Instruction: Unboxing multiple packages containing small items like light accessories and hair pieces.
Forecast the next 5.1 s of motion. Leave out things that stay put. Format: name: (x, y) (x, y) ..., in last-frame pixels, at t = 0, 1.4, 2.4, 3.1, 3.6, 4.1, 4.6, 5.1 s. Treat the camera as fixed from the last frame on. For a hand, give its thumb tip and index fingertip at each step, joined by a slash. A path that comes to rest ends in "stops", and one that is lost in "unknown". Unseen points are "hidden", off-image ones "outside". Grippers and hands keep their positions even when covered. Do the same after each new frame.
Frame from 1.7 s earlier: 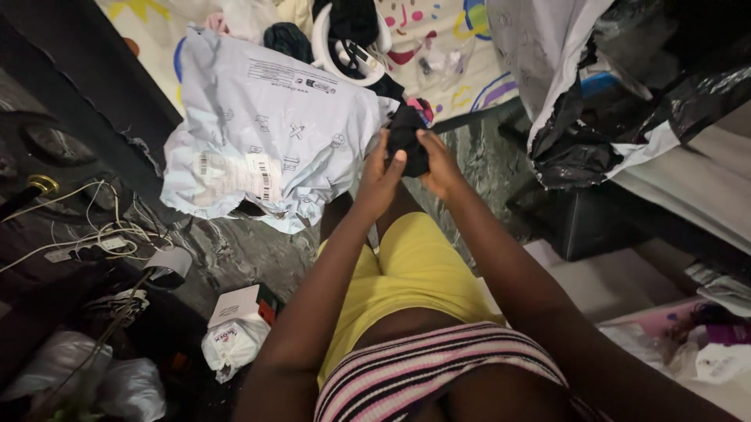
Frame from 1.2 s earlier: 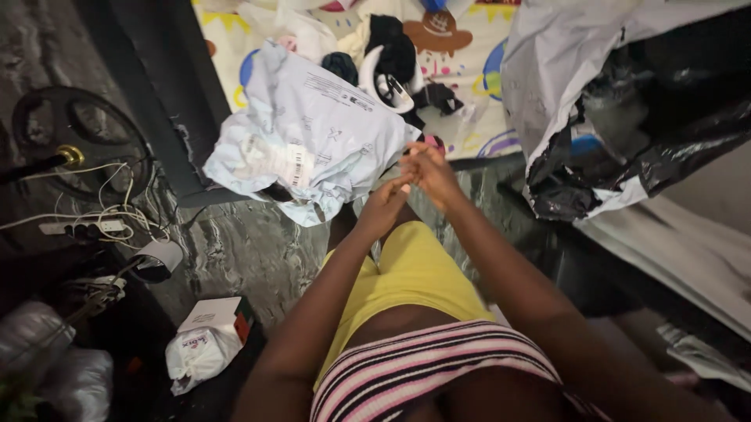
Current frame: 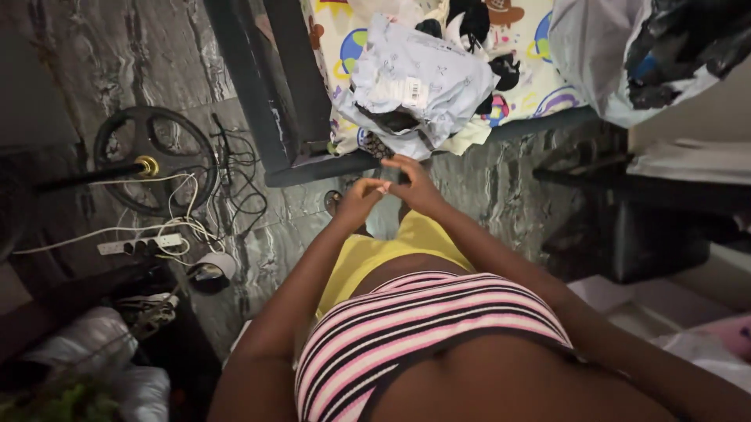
pale grey plastic mailer bag: (417, 88) (368, 180) (326, 184) (325, 185) (324, 186) (332, 190) (334, 171) (308, 178)
left hand: (382, 190)/(383, 184) (353, 191)/(338, 177) (328, 207)/(332, 201) (310, 202)/(302, 189) (325, 230)/(310, 218) (355, 231)/(355, 209) (343, 222)/(346, 200) (301, 232)/(294, 226)
right hand: (387, 185)/(387, 160) (389, 199)/(385, 173) (348, 227)/(354, 201) (364, 206)/(364, 203) (346, 241)/(338, 231) (348, 235)/(350, 210) (347, 214)/(344, 207) (326, 259)/(321, 245)

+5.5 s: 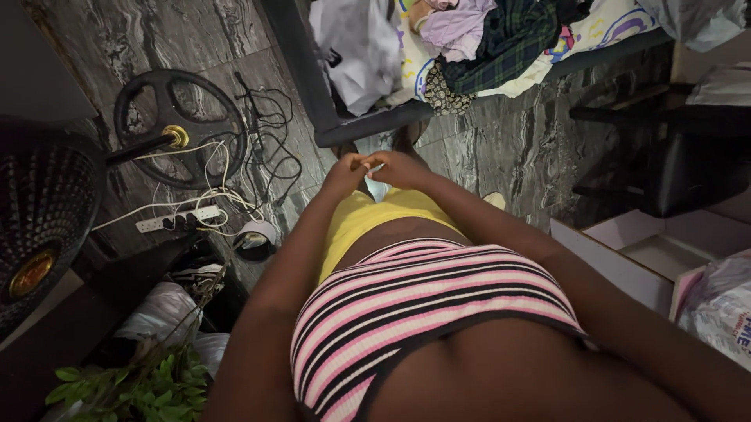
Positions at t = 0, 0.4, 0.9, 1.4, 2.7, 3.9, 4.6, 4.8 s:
small pink and black hair accessory: (561, 45) (561, 45) (561, 45) (561, 45) (561, 45) (482, 2) outside outside
left hand: (367, 165)/(364, 159) (388, 155)/(387, 148) (427, 145)/(425, 138) (459, 112)/(460, 105) (490, 41)/(487, 37) (482, 6)/(476, 6) outside outside
right hand: (368, 176)/(365, 164) (389, 164)/(386, 151) (428, 153)/(425, 141) (462, 121)/(459, 110) (496, 40)/(491, 33) (480, 2)/outside outside outside

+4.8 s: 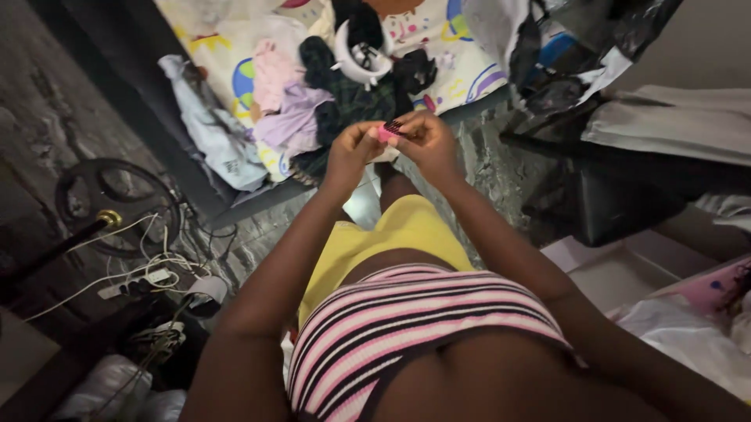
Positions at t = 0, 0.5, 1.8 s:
small pink and black hair accessory: (388, 132) (196, 309) (174, 378)
left hand: (374, 132)/(382, 127) (300, 181)/(310, 162) (293, 206)/(293, 186)
right hand: (393, 141)/(405, 131) (321, 185)/(328, 173) (322, 172)/(312, 166)

